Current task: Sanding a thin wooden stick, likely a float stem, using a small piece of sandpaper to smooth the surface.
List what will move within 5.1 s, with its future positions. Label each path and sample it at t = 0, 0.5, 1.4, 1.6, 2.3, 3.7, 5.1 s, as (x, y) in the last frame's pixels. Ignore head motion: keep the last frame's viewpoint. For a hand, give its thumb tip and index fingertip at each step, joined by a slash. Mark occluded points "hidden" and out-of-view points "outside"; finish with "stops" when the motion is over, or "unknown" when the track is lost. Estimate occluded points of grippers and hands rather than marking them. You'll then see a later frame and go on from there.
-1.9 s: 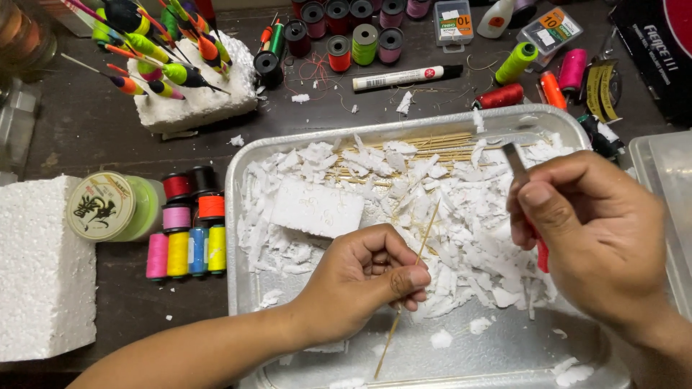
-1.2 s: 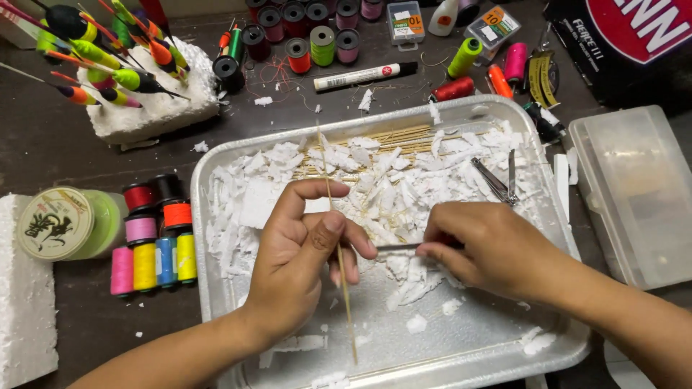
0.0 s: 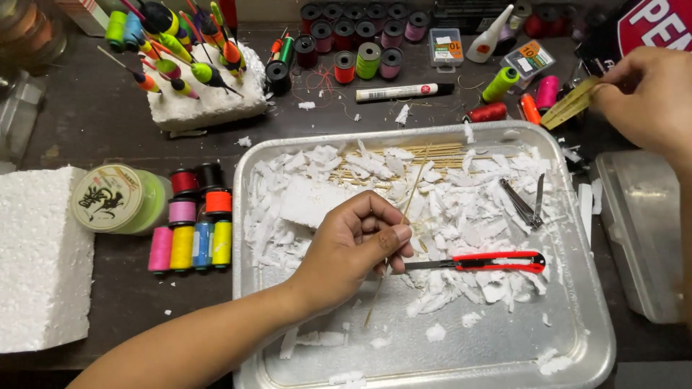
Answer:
thin wooden stick: (394, 242) (401, 244) (412, 254) (413, 253) (416, 260) (415, 258) (406, 256)
yellow-backed sandpaper piece: (571, 104) (514, 194) (474, 203) (480, 215) (466, 211) (455, 211) (468, 215)
left hand: (406, 231)/(398, 230) (404, 236)/(411, 231) (422, 254)/(419, 245) (424, 256)/(420, 246) (426, 264)/(422, 256) (421, 259)/(418, 261) (413, 247)/(412, 251)
right hand: (594, 90)/(605, 88) (535, 183)/(556, 176) (475, 211)/(474, 199) (460, 228)/(462, 198) (463, 225)/(464, 202) (465, 225)/(457, 210) (475, 208)/(460, 211)

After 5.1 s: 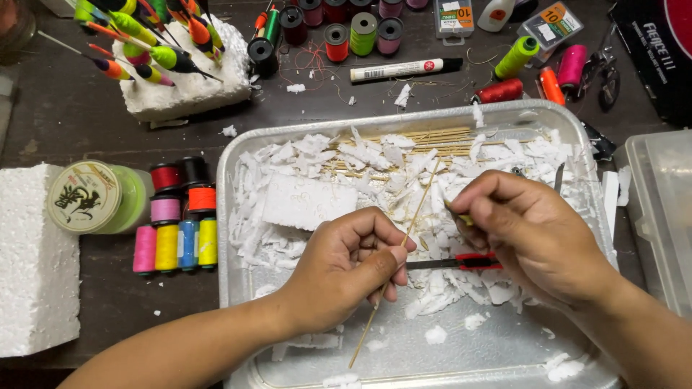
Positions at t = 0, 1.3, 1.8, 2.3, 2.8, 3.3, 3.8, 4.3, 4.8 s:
thin wooden stick: (396, 261) (415, 268) (409, 276) (404, 276) stops
yellow-backed sandpaper piece: (465, 217) (467, 245) (455, 243) (484, 235) (481, 239) (454, 283) (457, 283) (462, 274) (446, 302)
left hand: (403, 252)/(403, 256) (418, 274)/(411, 280) (420, 276)/(410, 275) (416, 276)/(408, 275) (414, 274)/(404, 274) (420, 275)/(401, 279) (420, 275)/(400, 276) (418, 277)/(400, 281) (415, 274)/(398, 282)
right hand: (474, 206)/(457, 209) (446, 223)/(462, 226) (434, 242)/(447, 243) (476, 203)/(486, 204) (469, 206)/(476, 205) (428, 246)/(445, 252) (438, 253)/(447, 247) (440, 236)/(465, 245) (419, 263)/(443, 270)

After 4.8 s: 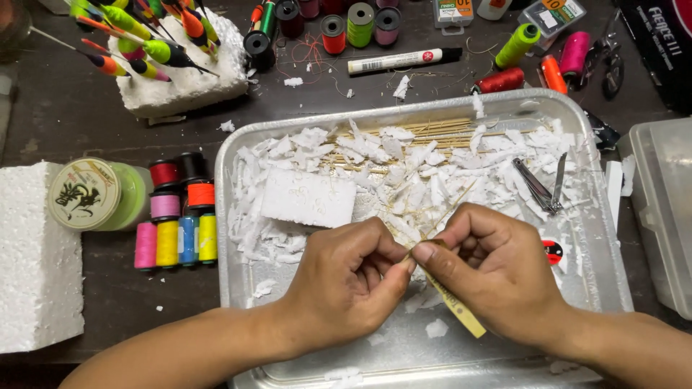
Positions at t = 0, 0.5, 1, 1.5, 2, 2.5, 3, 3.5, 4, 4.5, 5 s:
thin wooden stick: (402, 263) (405, 264) (406, 267) (404, 263) (403, 252) (400, 255) (401, 247) (399, 248) (389, 233) (394, 233) (392, 241)
yellow-backed sandpaper piece: (446, 292) (467, 271) (485, 244) (476, 251) (448, 266) (460, 261) (463, 255) (463, 268) (470, 269) (527, 226) (470, 237)
left hand: (414, 263)/(397, 272) (413, 266)/(399, 274) (416, 268)/(403, 273) (412, 260)/(404, 269) (411, 248)/(404, 262) (406, 240)/(412, 257) (402, 234)/(411, 259) (401, 239)/(403, 265) (397, 216)/(407, 240) (400, 216)/(412, 241) (402, 220)/(413, 239)
right hand: (419, 253)/(443, 260) (441, 228)/(471, 239) (463, 197)/(494, 214) (450, 206)/(485, 221) (422, 231)/(449, 240) (430, 218)/(452, 227) (433, 213)/(452, 218) (436, 225)/(460, 229) (444, 230)/(462, 230) (496, 185)/(504, 186) (448, 199)/(455, 199)

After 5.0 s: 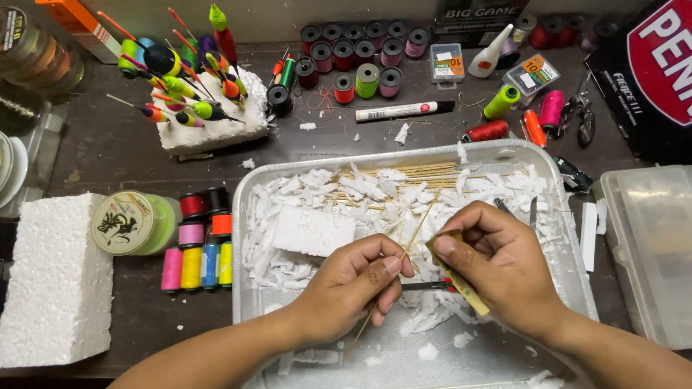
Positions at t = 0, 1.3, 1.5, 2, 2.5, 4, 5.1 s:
thin wooden stick: (390, 278) (402, 286) (404, 284) (403, 286) (400, 290) (399, 281) (404, 284)
yellow-backed sandpaper piece: (456, 277) (454, 296) (461, 267) (455, 293) (463, 266) (451, 301) (450, 306)
left hand: (399, 261)/(408, 277) (409, 271)/(413, 296) (408, 271)/(412, 296) (414, 282)/(405, 292) (418, 288)/(404, 292) (415, 282)/(398, 289) (415, 282)/(407, 290)
right hand: (438, 243)/(445, 243) (425, 259)/(438, 260) (443, 229)/(461, 234) (429, 256)/(446, 259) (446, 227)/(467, 235) (423, 258)/(437, 261) (420, 266)/(437, 269)

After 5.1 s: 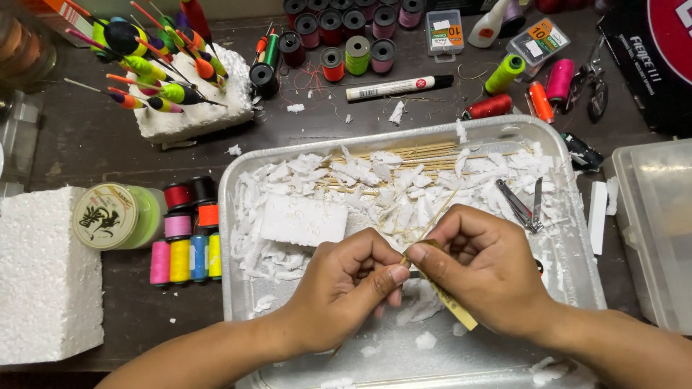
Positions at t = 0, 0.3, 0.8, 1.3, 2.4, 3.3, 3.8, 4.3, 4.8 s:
yellow-backed sandpaper piece: (444, 295) (446, 287) (449, 294) (444, 293) (427, 242) (487, 215) (476, 239) (461, 261) (447, 278)
left hand: (405, 271)/(397, 280) (402, 267)/(397, 278) (398, 264)/(401, 281) (398, 261)/(400, 280) (402, 260)/(400, 275) (414, 281)/(400, 282) (412, 276)/(393, 272) (415, 287)/(398, 280) (413, 286)/(397, 274)
right hand: (412, 253)/(431, 256) (418, 245)/(436, 249) (419, 249)/(435, 252) (416, 257)/(426, 252) (408, 259)/(391, 236) (487, 173)/(457, 182) (473, 205)/(475, 196) (440, 226)/(453, 209) (427, 247)/(437, 232)

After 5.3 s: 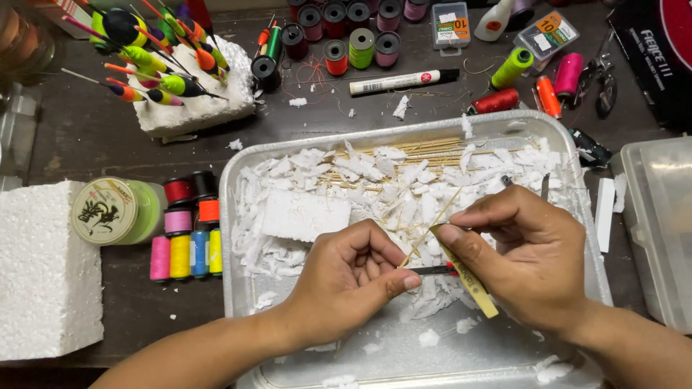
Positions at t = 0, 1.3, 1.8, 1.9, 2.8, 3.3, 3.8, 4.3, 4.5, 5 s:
yellow-backed sandpaper piece: (466, 274) (458, 292) (460, 291) (461, 312) (461, 311) (463, 316) (467, 300) stops
left hand: (419, 279)/(397, 268) (417, 277)/(400, 270) (419, 280)/(400, 274) (421, 285)/(400, 278) (422, 287)/(395, 277) (420, 278)/(409, 277) (415, 272)/(409, 277) (411, 264)/(411, 277) (410, 259)/(410, 276) (406, 258)/(412, 275)
right hand: (445, 233)/(459, 223) (425, 248)/(437, 243) (426, 245)/(439, 242) (424, 263)/(431, 257) (427, 259)/(436, 256) (424, 267)/(433, 263) (430, 242)/(446, 244) stops

